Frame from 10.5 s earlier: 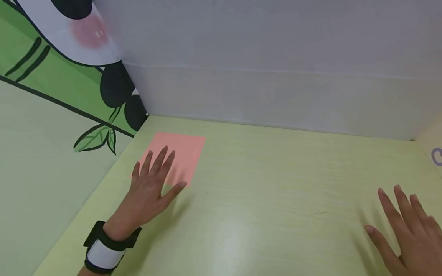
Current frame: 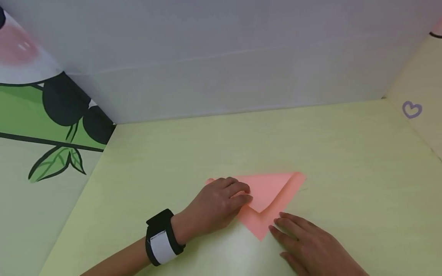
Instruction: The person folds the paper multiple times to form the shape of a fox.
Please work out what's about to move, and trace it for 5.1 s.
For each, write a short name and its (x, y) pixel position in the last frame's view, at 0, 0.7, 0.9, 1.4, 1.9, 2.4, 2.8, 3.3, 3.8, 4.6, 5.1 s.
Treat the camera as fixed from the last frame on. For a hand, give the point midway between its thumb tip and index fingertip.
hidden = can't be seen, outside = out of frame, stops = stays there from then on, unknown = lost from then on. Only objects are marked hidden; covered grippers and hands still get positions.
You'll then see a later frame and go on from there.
left hand: (238, 199) (237, 216) (236, 217) (235, 217) (235, 218) (236, 217) (236, 219) (237, 220) (237, 221) stops
right hand: (267, 240) (267, 240) (267, 240) (267, 239) (268, 240) (266, 237) (265, 237) (266, 238) (265, 238) (263, 234) (253, 208)

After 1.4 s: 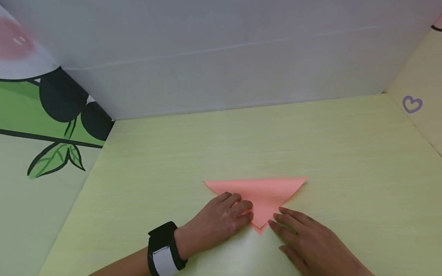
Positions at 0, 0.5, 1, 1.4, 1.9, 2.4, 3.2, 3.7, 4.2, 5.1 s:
right hand: (267, 234) (268, 235) (266, 232) (265, 232) (266, 233) (265, 233) (263, 229) (253, 204) (251, 197) (248, 194)

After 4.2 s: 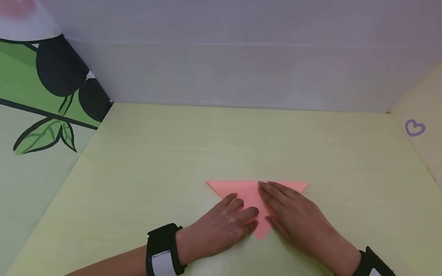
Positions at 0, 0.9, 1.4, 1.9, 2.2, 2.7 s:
right hand: (258, 204) (254, 200) (254, 198) (264, 197) (269, 197) (292, 193)

